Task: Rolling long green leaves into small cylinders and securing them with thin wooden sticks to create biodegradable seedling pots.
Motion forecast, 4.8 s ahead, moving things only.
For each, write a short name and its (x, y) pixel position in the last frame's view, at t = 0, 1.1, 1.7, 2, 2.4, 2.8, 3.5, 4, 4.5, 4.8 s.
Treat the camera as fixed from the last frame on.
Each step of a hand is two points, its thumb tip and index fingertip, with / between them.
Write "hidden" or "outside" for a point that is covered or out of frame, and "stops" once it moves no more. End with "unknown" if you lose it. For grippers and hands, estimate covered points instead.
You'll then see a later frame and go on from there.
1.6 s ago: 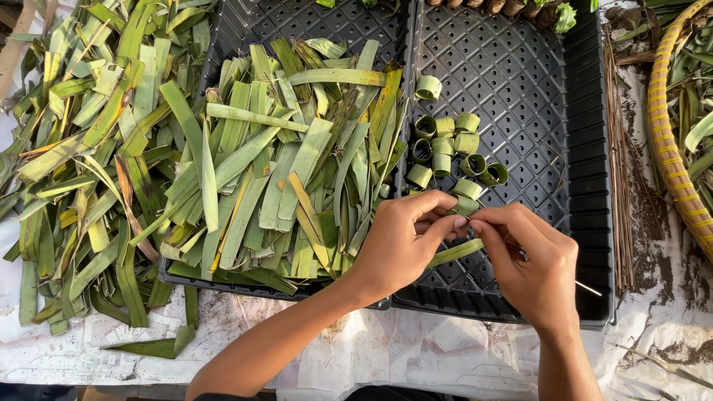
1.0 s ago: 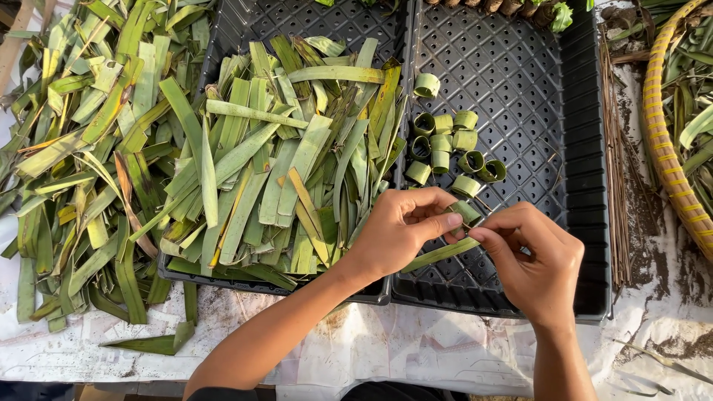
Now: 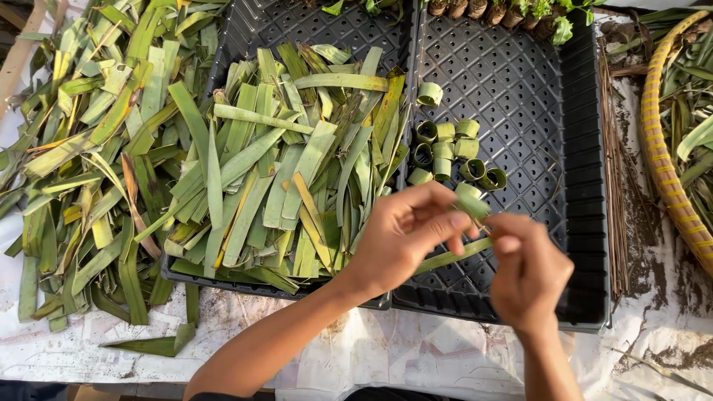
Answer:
small rolled green leaf ring: (471, 207) (464, 209) (430, 227) (413, 236) (413, 236) (413, 236) (413, 236) (413, 236) hidden hidden
thin wooden stick: (486, 228) (485, 205) (472, 226) (462, 235) hidden hidden hidden hidden hidden hidden
dark green leaf strip: hidden hidden hidden hidden hidden hidden (334, 151) (397, 154) (430, 208) (449, 240)
pale green leaf strip: (309, 167) (309, 167) (309, 167) (309, 167) (309, 167) (309, 167) (303, 176) (298, 182) stops
left hand: (466, 225)/(474, 221) (444, 211)/(455, 197) (449, 198)/(461, 182) (391, 215)/(393, 200) (324, 232)/(325, 221) (287, 217)/(285, 195) (295, 211)/(298, 202) (255, 205)/(260, 208) (415, 258)/(423, 243) (451, 265)/(457, 260)
right hand: (509, 239)/(493, 220) (480, 210)/(472, 225) (481, 237)/(478, 244) (481, 244)/(486, 241) (361, 236)/(346, 218) (334, 192)/(336, 189) (348, 149)/(334, 144) (406, 154)/(408, 144) (437, 208)/(451, 165) (486, 221)/(465, 230)

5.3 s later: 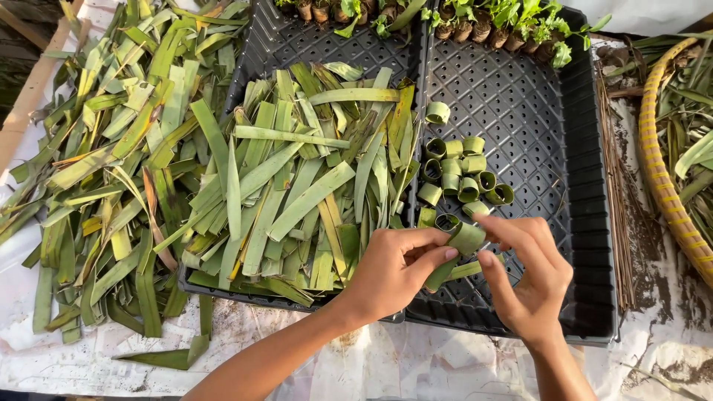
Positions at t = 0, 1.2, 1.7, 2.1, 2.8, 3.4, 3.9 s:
dark green leaf strip: (463, 242) (447, 242) (437, 236) (440, 235) (457, 236) (461, 235) (448, 222)
left hand: (456, 253)/(462, 257) (438, 236)/(454, 230) (424, 231)/(437, 225) (430, 229)/(433, 219) (450, 241)/(453, 247) (455, 242)/(454, 245) (441, 232)/(449, 228)
right hand: (484, 251)/(479, 220) (452, 256)/(451, 246) (447, 256)/(441, 256) (446, 256)/(447, 254) (461, 249)/(475, 244) (468, 249)/(476, 233) (475, 238)/(483, 220)

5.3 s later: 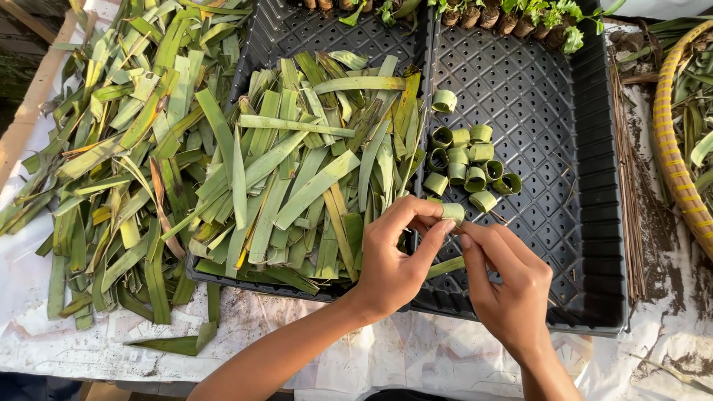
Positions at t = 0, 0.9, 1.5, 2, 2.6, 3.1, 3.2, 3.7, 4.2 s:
thin wooden stick: (460, 231) (502, 281) (520, 266) (513, 259) (522, 280) (496, 267) (496, 266) (509, 272) (494, 261)
dark green leaf strip: (451, 213) (446, 226) (454, 219) (448, 222) (453, 235) (450, 238) (449, 238) (442, 230) (445, 233)
left hand: (448, 224)/(444, 223) (439, 243)/(446, 241) (445, 220)/(452, 216) (440, 219)/(449, 221) (448, 230)/(460, 234) (444, 233)/(453, 236) (443, 232)/(452, 237) (435, 223)/(444, 230) (439, 224)/(446, 235)
right hand: (471, 235)/(458, 238) (460, 243)/(455, 259) (472, 234)/(465, 230) (467, 233)/(463, 233) (482, 245)/(466, 249) (467, 250)/(458, 257) (465, 250)/(456, 259) (465, 240)/(453, 243) (460, 241)/(457, 258)

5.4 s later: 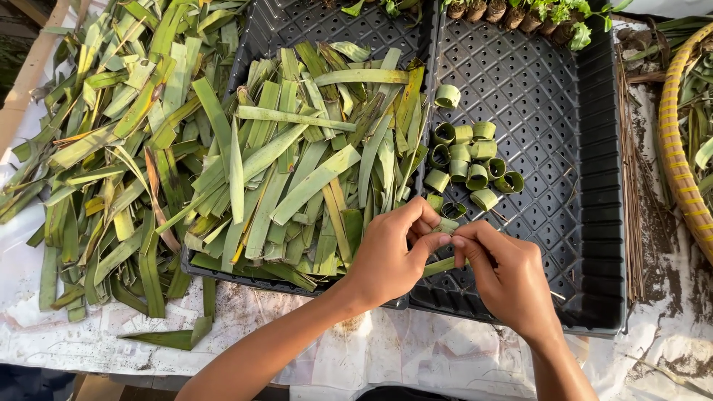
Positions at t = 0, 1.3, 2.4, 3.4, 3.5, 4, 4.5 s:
thin wooden stick: (507, 266) (491, 257) (514, 229) (500, 254) hidden hidden hidden
dark green leaf strip: (446, 227) (443, 219) (491, 241) (463, 242) (463, 234) (453, 134) (453, 134)
pale green leaf strip: (315, 184) (315, 184) (315, 184) (315, 184) (315, 184) (315, 184) (316, 203)
left hand: (448, 235)/(434, 237) (444, 228)/(437, 231) (501, 259)/(503, 250) (457, 239)/(463, 256) (459, 242)/(463, 236) (368, 233)/(376, 221) (306, 232)/(295, 209)
right hand: (463, 239)/(456, 251) (459, 245)/(462, 252) (522, 242)/(505, 256) (485, 239)/(482, 244) (479, 234)/(478, 240) (455, 212)/(454, 222) (326, 205)/(305, 174)

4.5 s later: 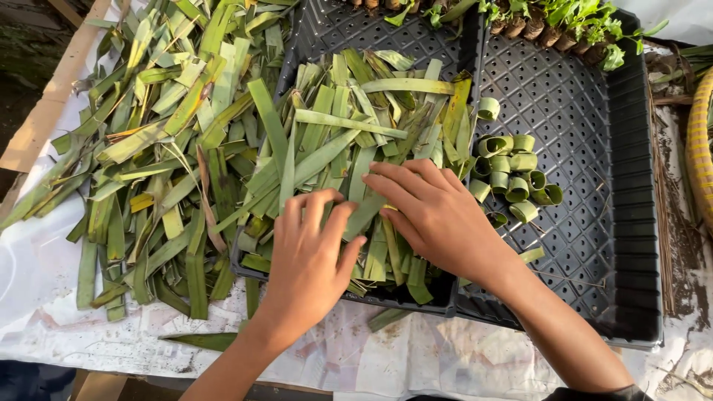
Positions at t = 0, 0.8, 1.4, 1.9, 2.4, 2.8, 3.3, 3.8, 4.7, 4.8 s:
pale green leaf strip: (370, 207) (392, 197) (493, 208) (573, 214) (571, 222) (574, 198) (559, 201) (552, 198) (577, 198) (580, 198)
left hand: (362, 235)/(352, 211) (345, 223)/(357, 224) (452, 252)/(456, 246) (568, 229)/(565, 238) (581, 216)/(565, 238) (570, 214)/(560, 228) (553, 203)/(563, 208) (550, 201)/(555, 193) (564, 204)/(564, 191) (574, 211)/(573, 182)
right hand: (386, 209)/(366, 178) (433, 193)/(434, 153) (538, 197)/(534, 170) (626, 203)/(628, 199) (597, 211)/(587, 207) (592, 199)/(590, 166) (575, 220)/(566, 199) (566, 223)/(584, 206) (587, 212)/(590, 216) (595, 213)/(598, 215)

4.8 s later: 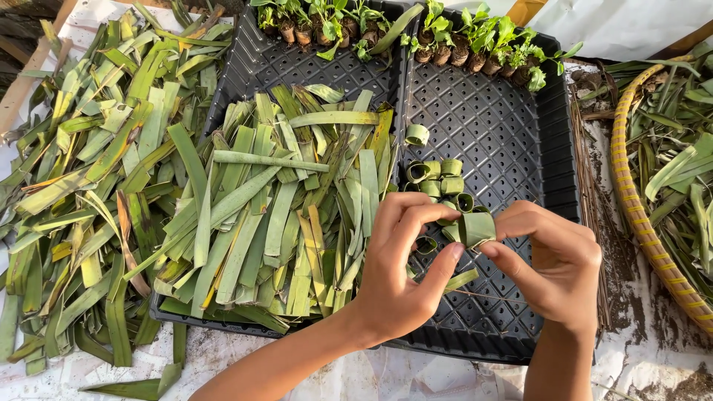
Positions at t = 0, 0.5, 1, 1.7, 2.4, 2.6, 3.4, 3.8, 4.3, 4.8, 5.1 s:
thin wooden stick: (488, 296) (488, 296) (488, 296) (484, 298) (499, 278) (500, 279) (527, 309) (507, 284) (503, 282) (489, 275) (486, 273)
pale green leaf strip: (477, 228) (475, 222) (468, 226) (441, 216) (458, 234) (456, 233) (459, 242) (463, 248) (461, 257) (452, 256) (455, 248)
left hand: (456, 247)/(456, 217) (460, 242)/(463, 233) (463, 244)/(462, 236) (436, 219)/(437, 215) (452, 246)/(456, 239) (448, 248)/(450, 238) (453, 261)/(456, 261) (452, 251)/(462, 244) (451, 255)/(463, 256) (448, 251)/(461, 253) (446, 243)/(461, 246)
right hand: (484, 245)/(491, 246) (478, 244)/(485, 244) (474, 237)/(482, 245) (462, 301)/(464, 291) (490, 269)/(480, 255) (480, 256)/(469, 262) (480, 257)/(467, 264) (486, 262)/(475, 268) (484, 272)/(477, 276) (477, 271)/(467, 277) (474, 261)/(469, 265)

